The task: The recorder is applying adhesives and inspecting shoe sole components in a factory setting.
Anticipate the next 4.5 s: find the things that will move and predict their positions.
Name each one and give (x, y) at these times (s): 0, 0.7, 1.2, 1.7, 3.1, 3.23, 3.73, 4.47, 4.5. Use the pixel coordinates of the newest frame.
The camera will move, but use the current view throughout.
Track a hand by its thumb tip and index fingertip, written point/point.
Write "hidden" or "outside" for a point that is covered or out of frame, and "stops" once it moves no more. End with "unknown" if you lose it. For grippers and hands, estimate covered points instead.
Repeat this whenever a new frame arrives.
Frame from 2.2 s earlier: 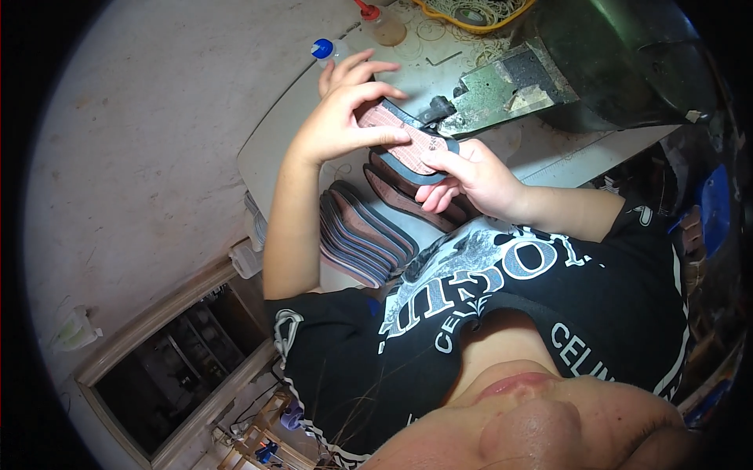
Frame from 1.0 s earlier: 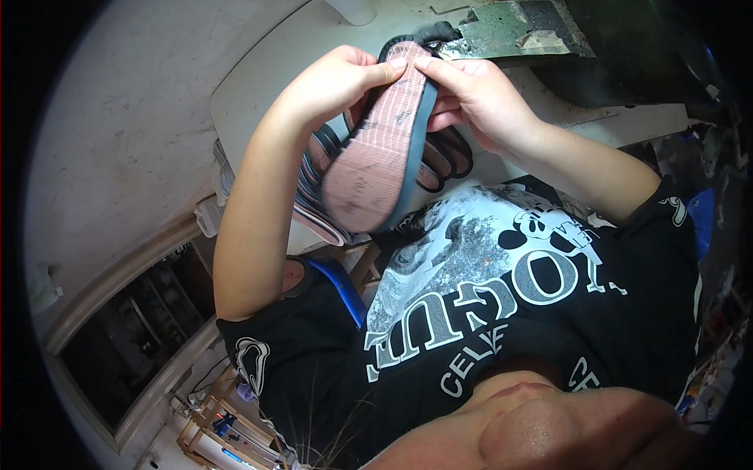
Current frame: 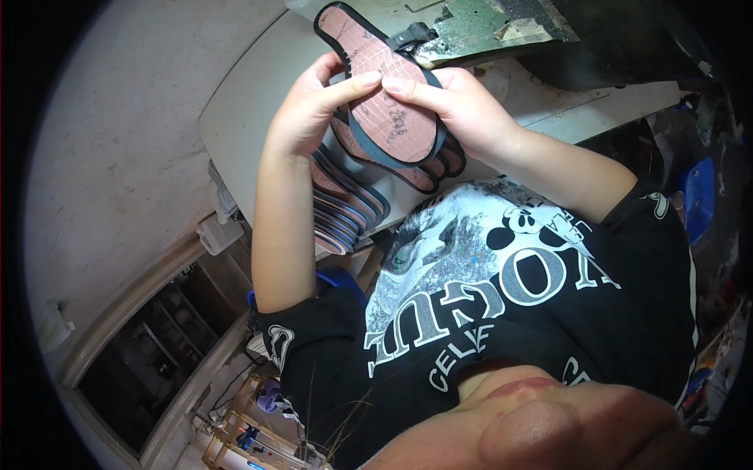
pink insole with dark edging: (379, 88) (371, 78) (349, 86) (342, 111) (357, 108) (332, 128) (346, 151) (353, 145) (353, 145)
pink insole with dark edging: (352, 188) (352, 188) (352, 188) (352, 188) (352, 188) (352, 188) (352, 188) (318, 176) (317, 176)
left hand: (370, 71)/(364, 58) (371, 70)/(382, 30) (352, 73)/(342, 57) (351, 83)/(339, 90) (308, 66)/(334, 75) (286, 118)/(312, 115) (309, 147)/(303, 145) (355, 181)/(351, 187) (357, 181)/(352, 187)
right hand: (394, 88)/(379, 97) (396, 99)/(380, 117) (394, 72)/(373, 95) (387, 68)/(375, 89) (391, 142)/(397, 147) (395, 197)/(389, 176) (406, 184)/(396, 168) (383, 185)/(384, 165) (379, 177)/(382, 167)

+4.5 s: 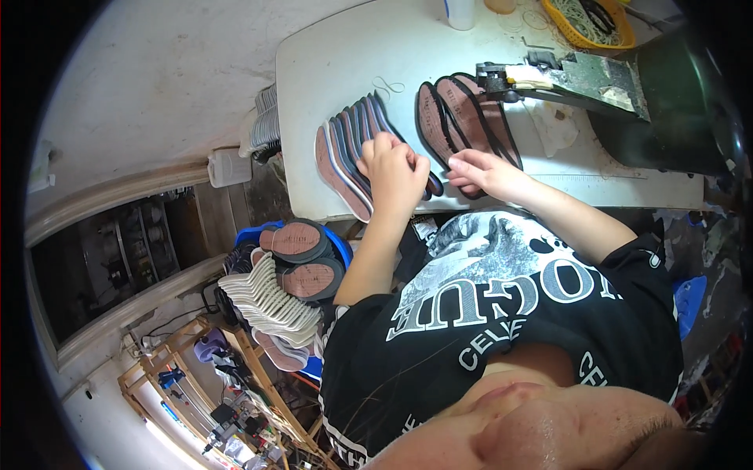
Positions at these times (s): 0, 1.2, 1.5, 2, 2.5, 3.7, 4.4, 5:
pink insole with dark edging: (397, 137) (524, 144) (522, 136) (500, 105) (519, 78) (491, 48) (518, 135) (534, 98)
left hand: (423, 163)/(414, 167) (490, 101)/(507, 90) (476, 96)/(492, 87) (451, 55)/(453, 48) (473, 29)/(478, 30) (499, 59)/(474, 49) (514, 74)/(489, 96) (503, 37)/(472, 57)
right hand: (450, 168)/(447, 163) (516, 146)/(494, 137) (524, 138)/(507, 136) (539, 112)/(512, 145) (529, 135)/(511, 156) (530, 73)/(499, 94) (528, 78)/(511, 88) (532, 132)/(518, 122)

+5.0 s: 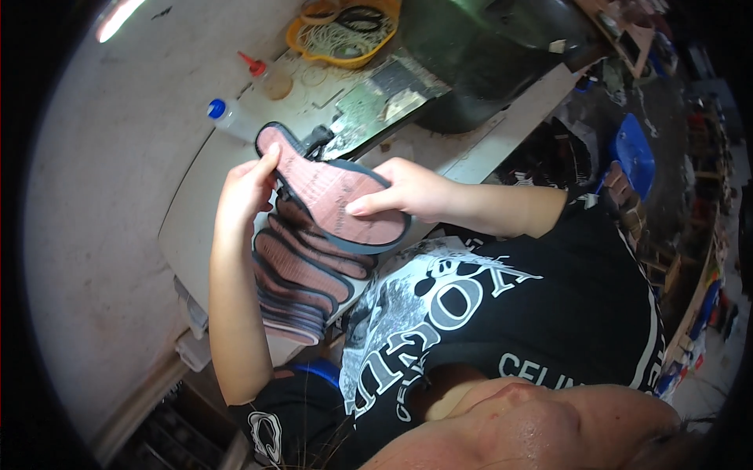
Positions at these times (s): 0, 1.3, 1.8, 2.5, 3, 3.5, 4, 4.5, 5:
pink insole with dark edging: (327, 192) (297, 176) (283, 189) (338, 214) (335, 194) (304, 181) (312, 244) (290, 267) (290, 267)
pink insole with dark edging: (302, 261) (302, 261) (302, 261) (302, 261) (302, 261) (302, 261) (302, 261) (256, 289) (285, 298)
left hand: (282, 143)/(277, 179) (300, 170)/(296, 138) (292, 173)/(274, 165) (317, 170)/(322, 205) (312, 180)/(303, 211) (268, 152)/(269, 178) (335, 263)/(288, 254) (287, 287)/(285, 292) (325, 297)/(313, 308)
right hand: (354, 212)/(343, 206) (328, 192)/(325, 206) (318, 167)/(312, 185) (336, 216)/(329, 202) (349, 198)/(341, 198) (334, 209)/(342, 216) (350, 252)/(356, 243) (330, 272)/(339, 262) (327, 297)/(312, 288)

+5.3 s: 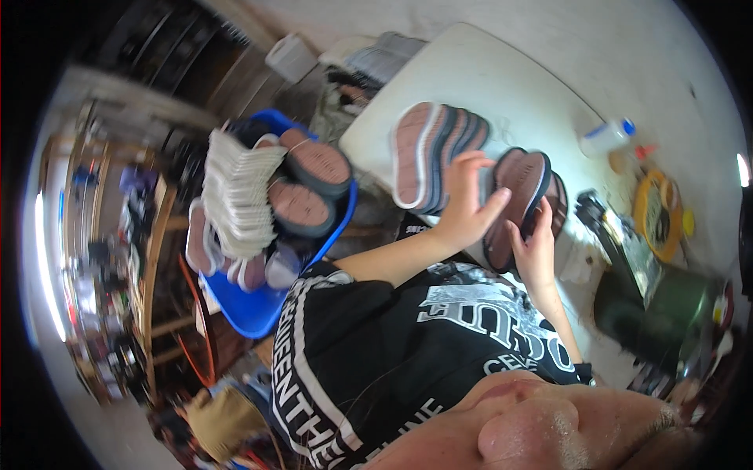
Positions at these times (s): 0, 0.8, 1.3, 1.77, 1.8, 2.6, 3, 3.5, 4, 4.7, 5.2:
stack of white-edged insoles: (239, 194) (239, 194) (249, 186) (232, 198) (231, 197) (490, 59) (496, 66) (493, 70) (487, 69) (497, 75) (502, 74)
left hand: (504, 194)/(489, 163) (219, 228)/(239, 229) (228, 223)/(239, 213) unknown
right hand: (514, 225)/(540, 197) (428, 200)/(427, 153) (271, 181)/(282, 140) (259, 222)/(257, 176) (259, 223)/(256, 174) (506, 106)/(536, 91) (513, 81)/(533, 75) (502, 69)/(519, 74) (501, 70)/(516, 79) (505, 225)/(531, 198) (515, 225)/(541, 206)

